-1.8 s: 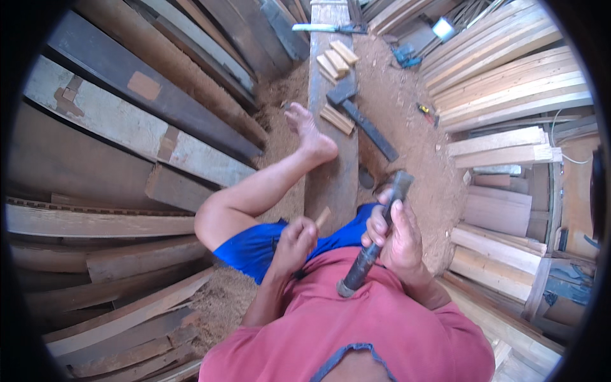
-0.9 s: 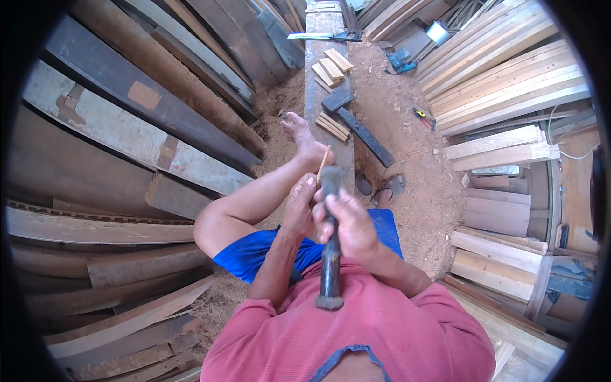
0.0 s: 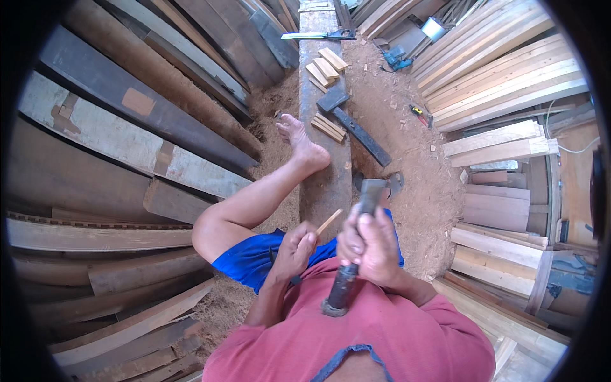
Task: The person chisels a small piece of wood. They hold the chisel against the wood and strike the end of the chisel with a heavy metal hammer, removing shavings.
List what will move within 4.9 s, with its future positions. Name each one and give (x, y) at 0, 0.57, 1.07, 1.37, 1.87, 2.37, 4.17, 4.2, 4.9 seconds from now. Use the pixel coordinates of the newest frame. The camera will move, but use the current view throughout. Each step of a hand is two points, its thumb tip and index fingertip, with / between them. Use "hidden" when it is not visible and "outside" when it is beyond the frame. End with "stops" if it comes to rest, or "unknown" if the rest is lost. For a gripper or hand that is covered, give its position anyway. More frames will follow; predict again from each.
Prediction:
dark-handled steel chisel: (354, 246) (356, 209) (321, 255) (323, 257) (326, 245) (348, 247) (356, 204) (353, 205) (327, 253)
thin wooden peg: (327, 223) (330, 198) (322, 174) (323, 174) (312, 165) (323, 218) (334, 198) (329, 192) (321, 183)
left hand: (311, 233)/(314, 243) (315, 206)/(325, 219) (307, 191)/(316, 201) (305, 197)/(318, 204) (299, 184)/(313, 195) (304, 222)/(312, 237) (320, 210)/(329, 220) (320, 208)/(329, 221) (300, 209)/(308, 215)
right hand: (362, 210)/(351, 218) (348, 180)/(343, 178) (317, 219)/(306, 224) (319, 221)/(308, 226) (325, 206)/(316, 208) (350, 214)/(339, 216) (346, 174)/(343, 177) (347, 174)/(342, 175) (326, 215)/(316, 218)

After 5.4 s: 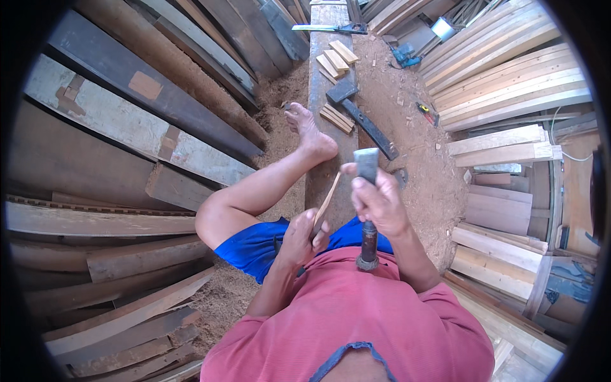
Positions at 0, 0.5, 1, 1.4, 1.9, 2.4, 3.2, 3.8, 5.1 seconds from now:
dark-handled steel chisel: (368, 210) (350, 220) (337, 244) (342, 241) (325, 247) (358, 204) (333, 244) (340, 229) (331, 240)
thin wooden peg: (327, 201) (319, 168) (332, 165) (307, 177) (322, 151) (332, 196) (331, 172) (316, 172) (326, 165)
left hand: (308, 211)/(324, 228) (309, 178)/(324, 190) (304, 177)/(326, 197) (293, 186)/(315, 201) (299, 169)/(317, 187) (314, 208)/(323, 219) (319, 197)/(323, 200) (308, 180)/(323, 183) (315, 184)/(321, 191)
right hand: (365, 176)/(355, 170) (355, 177)/(342, 174) (338, 202)/(327, 207) (345, 204)/(333, 203) (317, 214)/(309, 218) (351, 175)/(347, 172) (331, 210)/(321, 215) (345, 188)/(334, 189) (328, 204)/(318, 206)

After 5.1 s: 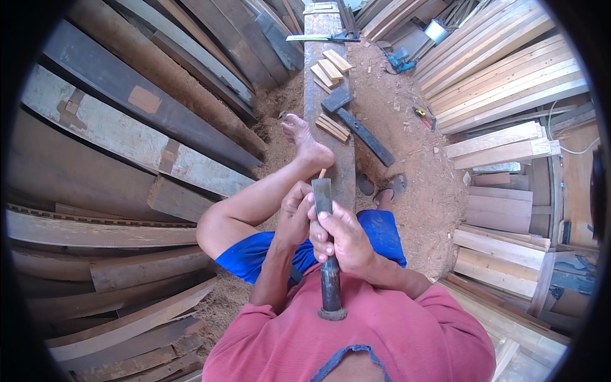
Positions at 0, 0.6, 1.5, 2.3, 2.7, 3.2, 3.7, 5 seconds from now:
dark-handled steel chisel: (327, 248) (378, 220) (354, 210) (338, 231) (334, 250) (368, 245) (327, 249) (327, 250)
thin wooden peg: (322, 175) (307, 212) (327, 171) (324, 170) (340, 175) (314, 213) (331, 165) (330, 176)
left hand: (311, 193)/(318, 200) (304, 224)/(309, 229) (312, 184)/(322, 194) (315, 179)/(326, 189) (319, 200)/(327, 204) (297, 225)/(312, 238) (305, 180)/(316, 195) (308, 202)/(319, 206)
right hand: (324, 213)/(313, 215) (371, 195)/(369, 195) (359, 169)/(349, 166) (341, 189)/(329, 187) (336, 211)/(324, 214) (383, 218)/(371, 217) (324, 214)/(315, 216) (325, 215)/(316, 218)

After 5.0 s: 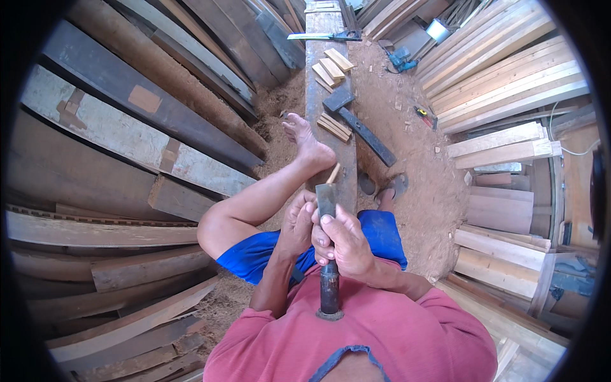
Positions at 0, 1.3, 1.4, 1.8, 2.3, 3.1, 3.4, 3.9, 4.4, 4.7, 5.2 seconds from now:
dark-handled steel chisel: (328, 251) (330, 246) (326, 253) (327, 254) (352, 248) (327, 252) (347, 240) (326, 252) (322, 246) (325, 252) (354, 230)
thin wooden peg: (331, 177) (324, 157) (325, 159) (321, 163) (313, 202) (323, 168) (315, 187) (325, 166) (316, 152) (321, 166) (310, 178)
left hand: (309, 203)/(320, 207) (306, 172)/(319, 176) (306, 174)/(319, 181) (299, 185)/(312, 189) (297, 218)/(306, 225) (304, 199)/(312, 199) (300, 208)/(310, 212) (297, 198)/(308, 200) (295, 168)/(312, 176) (297, 187)/(312, 197) (296, 184)/(316, 195)
right hand: (327, 216)/(317, 219) (328, 204)/(316, 204) (322, 212)/(312, 214) (321, 219)/(311, 224) (360, 219)/(347, 220) (328, 214)/(318, 222) (351, 201)/(343, 205) (322, 216)/(313, 223) (315, 204)/(307, 209) (316, 218)/(308, 223) (363, 188)/(352, 190)

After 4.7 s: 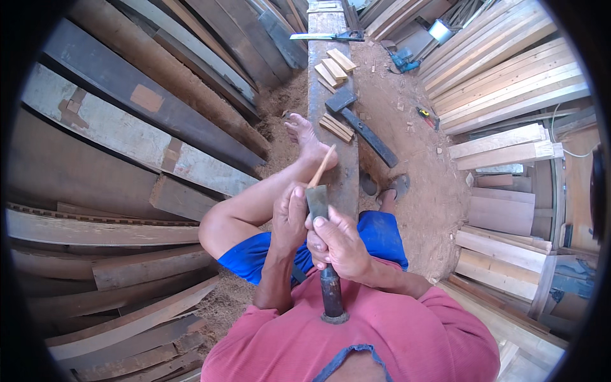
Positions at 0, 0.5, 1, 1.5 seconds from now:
dark-handled steel chisel: (326, 253) (354, 231) (329, 253) (367, 235)
thin wooden peg: (322, 167) (311, 179) (327, 167) (323, 221)
left hand: (297, 187)/(313, 198) (297, 185)/(316, 196) (303, 182)/(318, 197) (304, 226)/(316, 243)
right hand: (317, 220)/(309, 224) (364, 189)/(353, 191) (321, 218)/(314, 224) (370, 200)/(363, 198)

